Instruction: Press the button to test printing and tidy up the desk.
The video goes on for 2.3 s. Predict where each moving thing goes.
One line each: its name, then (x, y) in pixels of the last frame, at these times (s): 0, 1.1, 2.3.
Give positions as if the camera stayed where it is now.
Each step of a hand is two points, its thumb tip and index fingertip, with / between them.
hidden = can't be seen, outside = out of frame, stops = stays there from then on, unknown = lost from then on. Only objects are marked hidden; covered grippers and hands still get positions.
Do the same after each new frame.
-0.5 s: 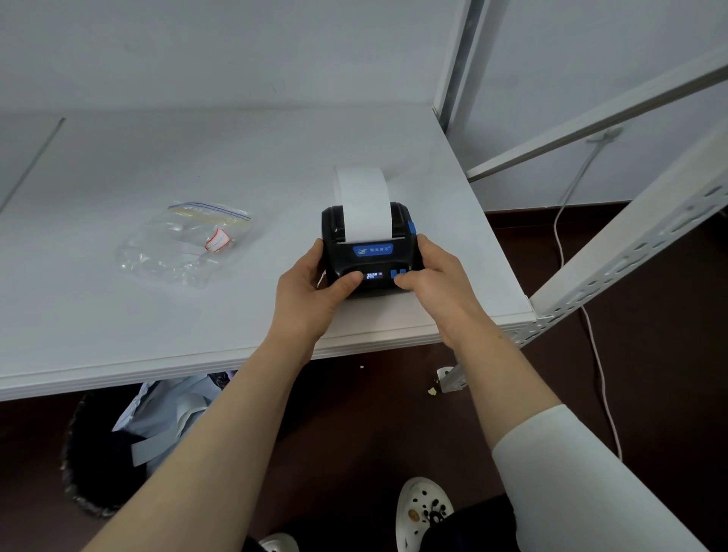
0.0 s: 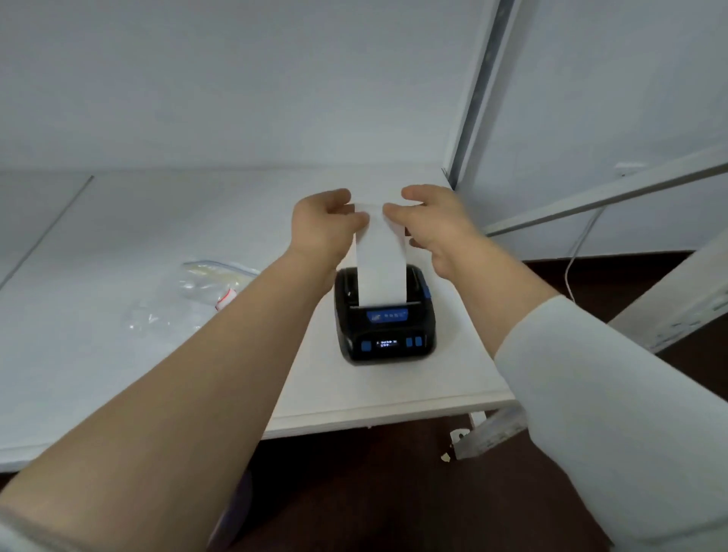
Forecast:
clear plastic zip bag with red label: (191, 298) (207, 303) (77, 427)
left hand: (366, 221)/(348, 198) (186, 274)/(180, 254) (67, 447)/(84, 407)
right hand: (382, 206)/(401, 191) (258, 264)/(258, 244) (101, 422)/(101, 412)

